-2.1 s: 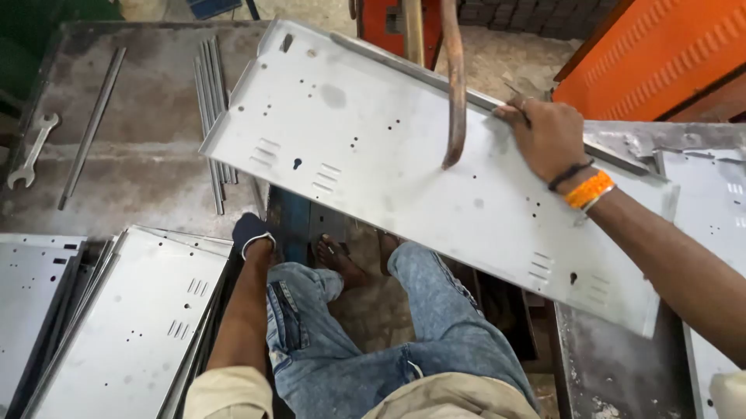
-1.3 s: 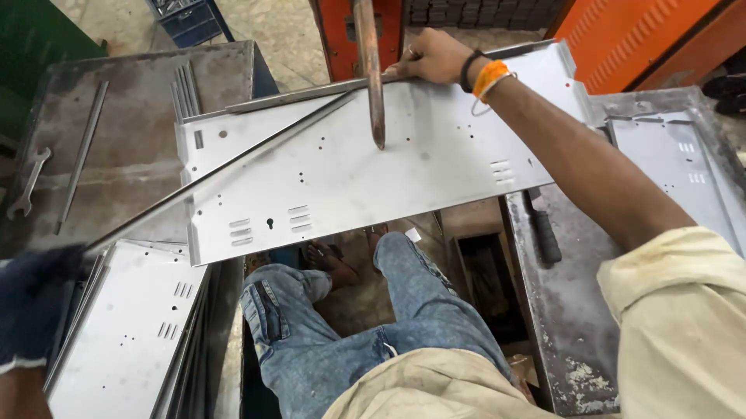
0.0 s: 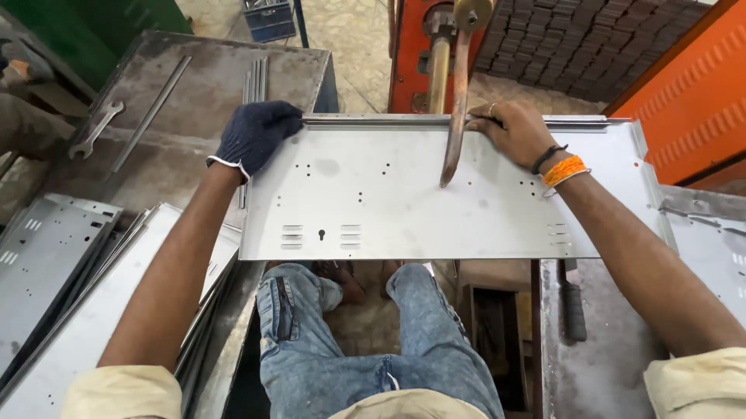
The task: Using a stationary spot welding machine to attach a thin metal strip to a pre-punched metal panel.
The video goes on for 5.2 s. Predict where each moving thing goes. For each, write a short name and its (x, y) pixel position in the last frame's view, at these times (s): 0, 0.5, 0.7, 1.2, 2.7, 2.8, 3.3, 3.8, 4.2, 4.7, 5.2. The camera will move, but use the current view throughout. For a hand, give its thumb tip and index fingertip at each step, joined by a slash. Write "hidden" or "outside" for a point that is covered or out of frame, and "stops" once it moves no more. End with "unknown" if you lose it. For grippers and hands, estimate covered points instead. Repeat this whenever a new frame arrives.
punched grey metal panel: (449, 190) (446, 189) (448, 190) (440, 195) (494, 248) (495, 253) (515, 251) (581, 253) (543, 252) (466, 258) (385, 246)
long metal spacer bar: (455, 125) (446, 125) (449, 127) (455, 128) (505, 175) (505, 178) (528, 182) (569, 178) (547, 178) (498, 192) (409, 173)
thin metal strip: (449, 119) (445, 118) (449, 120) (457, 122) (510, 169) (510, 173) (533, 176) (585, 172) (552, 173) (506, 186) (417, 169)
left hand: (296, 122)/(296, 116) (299, 123)/(297, 114) (316, 131)/(316, 102) (309, 123)/(306, 121) (367, 167)/(365, 159) (375, 170)/(367, 165) (397, 168)/(394, 160) (422, 127)/(434, 112) (424, 174)/(409, 148) (367, 159)/(357, 150) (279, 167)/(263, 157)
right hand: (472, 123)/(471, 115) (468, 122)/(473, 118) (469, 121)/(472, 118) (481, 127)/(497, 126) (534, 180)/(557, 187) (538, 183)/(568, 190) (555, 190)/(586, 198) (599, 187)/(645, 202) (567, 185)/(597, 187) (567, 211)/(581, 208) (503, 179)/(513, 182)

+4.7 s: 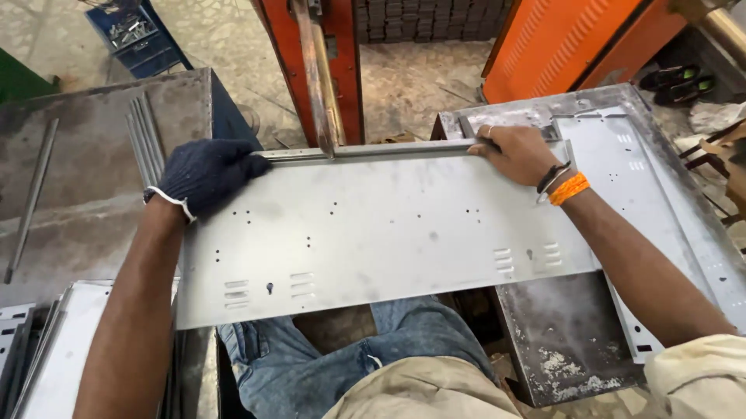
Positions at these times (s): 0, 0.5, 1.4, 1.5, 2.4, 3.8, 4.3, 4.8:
punched grey metal panel: (390, 227) (305, 245) (280, 241) (259, 249) (223, 266) outside (132, 361) (132, 361)
long metal spacer bar: (402, 154) (311, 165) (266, 170) (247, 177) (205, 193) (356, 257) (333, 286) (593, 256)
thin metal strip: (402, 147) (310, 159) (258, 165) (244, 170) (203, 188) outside outside hidden
left hand: (263, 166)/(253, 160) (171, 205)/(154, 201) (313, 166)/(302, 162) (301, 158)/(280, 157) (261, 187)/(235, 191) (106, 390)/(109, 371) (281, 287)/(293, 278) (514, 267)/(512, 253)
right hand: (471, 150)/(484, 142) (402, 140)/(414, 139) (392, 134)/(402, 137) (371, 139)/(372, 143) (380, 141)/(373, 132) (447, 262)/(446, 257) (414, 297)/(421, 293) (591, 265)/(595, 255)

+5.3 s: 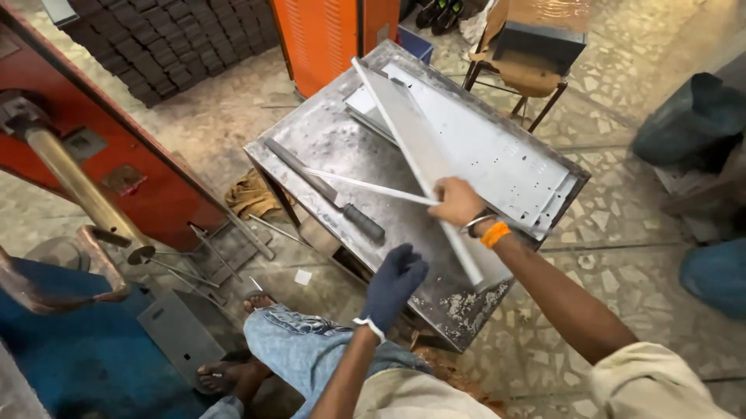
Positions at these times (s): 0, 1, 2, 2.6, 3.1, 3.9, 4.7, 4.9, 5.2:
punched grey metal panel: (429, 169) (161, 357) (78, 377) outside outside outside (96, 357) (113, 349) (122, 349)
long metal spacer bar: (390, 192) (238, 163) (76, 266) (136, 218) (150, 226) (142, 226) (92, 238) (96, 238) (102, 242)
thin metal strip: hidden hidden hidden hidden hidden outside outside (46, 410) (71, 371)
left hand: (423, 266)/(409, 247) outside/(169, 389) outside outside outside outside outside outside outside
right hand: (437, 209)/(440, 202) (269, 244)/(272, 262) (77, 266)/(61, 220) (136, 224)/(166, 208) (161, 231)/(189, 217) (147, 231)/(182, 216) (90, 229)/(113, 213) (93, 229)/(112, 213) (108, 214)/(118, 208)

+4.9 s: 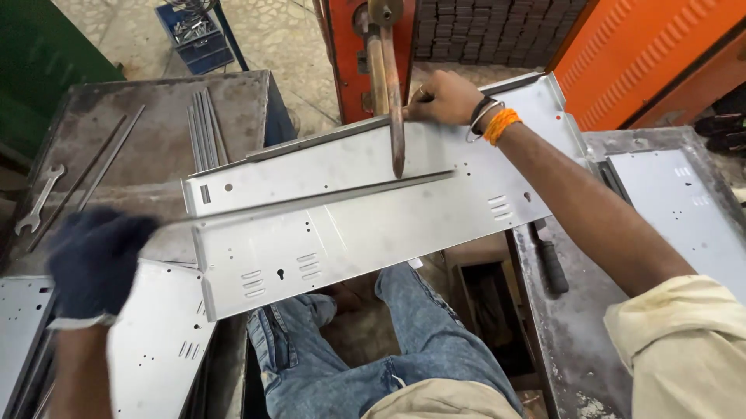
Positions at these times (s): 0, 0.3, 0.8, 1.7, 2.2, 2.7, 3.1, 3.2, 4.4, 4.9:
punched grey metal panel: (390, 196) (386, 200) (382, 197) (384, 188) (393, 184) (392, 182) (396, 185) (396, 185) (408, 233) (451, 227)
long metal spacer bar: (396, 119) (392, 124) (386, 123) (391, 122) (390, 121) (381, 121) (384, 123) (385, 123) (405, 159) (451, 157)
thin metal strip: (297, 200) (328, 189) (221, 203) (377, 118) (383, 114) (379, 113) (382, 115) (382, 114) (405, 152) (451, 151)
left hand: (145, 230)/(147, 225) (162, 194)/(172, 190) (65, 260)/(64, 252) (224, 156)/(226, 148) (206, 135)/(218, 123) (228, 138)/(232, 120) (225, 140)/(234, 128) (227, 142)/(234, 126) (251, 194)/(249, 185) (307, 178)/(308, 169)
right hand: (405, 112)/(416, 109) (414, 109)/(417, 109) (408, 111)/(409, 108) (412, 114)/(414, 107) (409, 115)/(412, 115) (395, 121)/(399, 109) (402, 117)/(406, 113) (404, 115)/(410, 115) (430, 151)/(441, 149) (475, 154)/(492, 152)

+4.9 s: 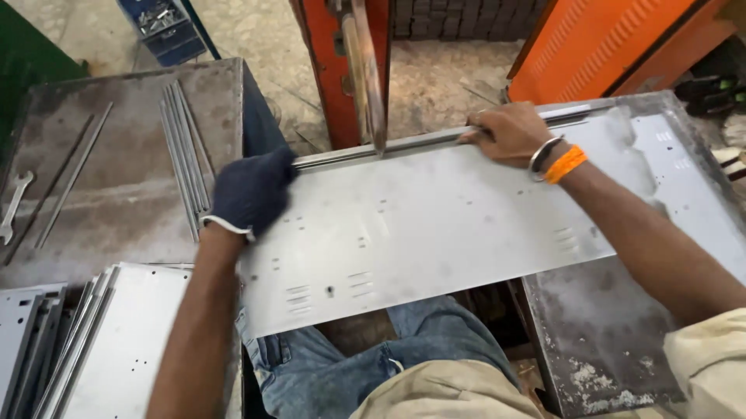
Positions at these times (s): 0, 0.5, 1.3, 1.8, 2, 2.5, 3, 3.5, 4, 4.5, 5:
punched grey metal panel: (443, 215) (463, 213) (541, 190) (387, 237) (345, 249) (314, 249) (300, 261) (241, 270) (245, 263) (308, 310) (344, 337)
long metal spacer bar: (437, 143) (460, 140) (514, 124) (389, 155) (355, 162) (301, 174) (289, 180) (236, 189) (238, 188) (282, 246) (349, 265)
thin metal strip: (437, 136) (464, 131) (532, 112) (392, 150) (357, 158) (307, 169) (291, 175) (236, 186) (242, 181) (286, 245) (347, 279)
left hand: (288, 177)/(289, 167) (304, 170)/(305, 166) (351, 126)/(360, 99) (247, 193)/(236, 182) (202, 206)/(188, 194) (343, 169)/(326, 167) (334, 173)/(317, 174) (282, 181)/(256, 188) (285, 190)/(262, 183) (337, 237)/(309, 242) (369, 280)/(354, 264)
right hand: (462, 138)/(479, 133) (472, 142)/(507, 139) (526, 124)/(558, 118) (443, 144)/(454, 133) (445, 144)/(456, 138) (416, 152)/(423, 151) (403, 151)/(403, 147) (400, 147)/(393, 139) (424, 144)/(390, 119) (420, 220)/(411, 191) (427, 240)/(424, 230)

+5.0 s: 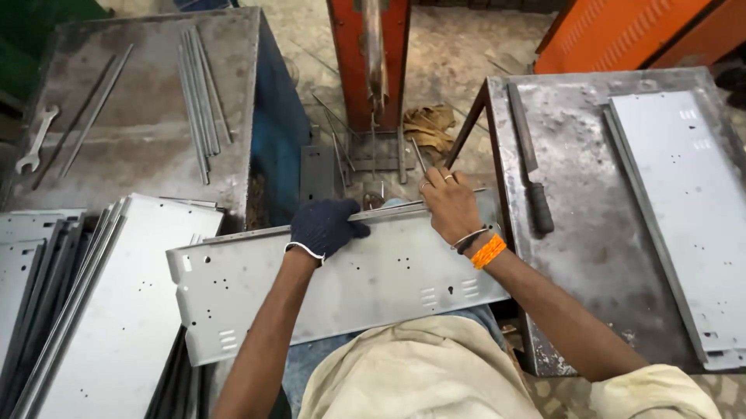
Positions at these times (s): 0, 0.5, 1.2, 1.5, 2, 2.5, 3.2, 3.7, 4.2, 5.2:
punched grey metal panel: (338, 279) (285, 293) (40, 402) (159, 241) stops
punched grey metal panel: (688, 215) (688, 215) (688, 215) (688, 215) (688, 215) (688, 215) (639, 214) (616, 211) (538, 149) (428, 126)
long metal spacer bar: (350, 218) (380, 207) (243, 205) (298, 222) (397, 191) (637, 195) (572, 181) (619, 100) (623, 61) (541, 42)
thin metal strip: (344, 223) (281, 235) (21, 371) (31, 351) hidden hidden hidden hidden hidden hidden
left hand: (367, 232)/(354, 216) (290, 235)/(297, 218) (206, 301)/(161, 258) (186, 287)/(162, 262) (422, 222)/(425, 221) (554, 231)/(556, 227) (564, 240)/(565, 237) (589, 232)/(578, 215) (492, 161)/(491, 142) (386, 176)/(376, 144)
right hand: (428, 199)/(425, 189) (455, 193)/(453, 182) (351, 241)/(359, 233) (387, 252)/(396, 242) (457, 263)/(467, 262) (651, 218)/(659, 219) (582, 223)/(595, 221) (622, 194)/(615, 197) (599, 141)/(593, 134) (636, 101)/(641, 89)

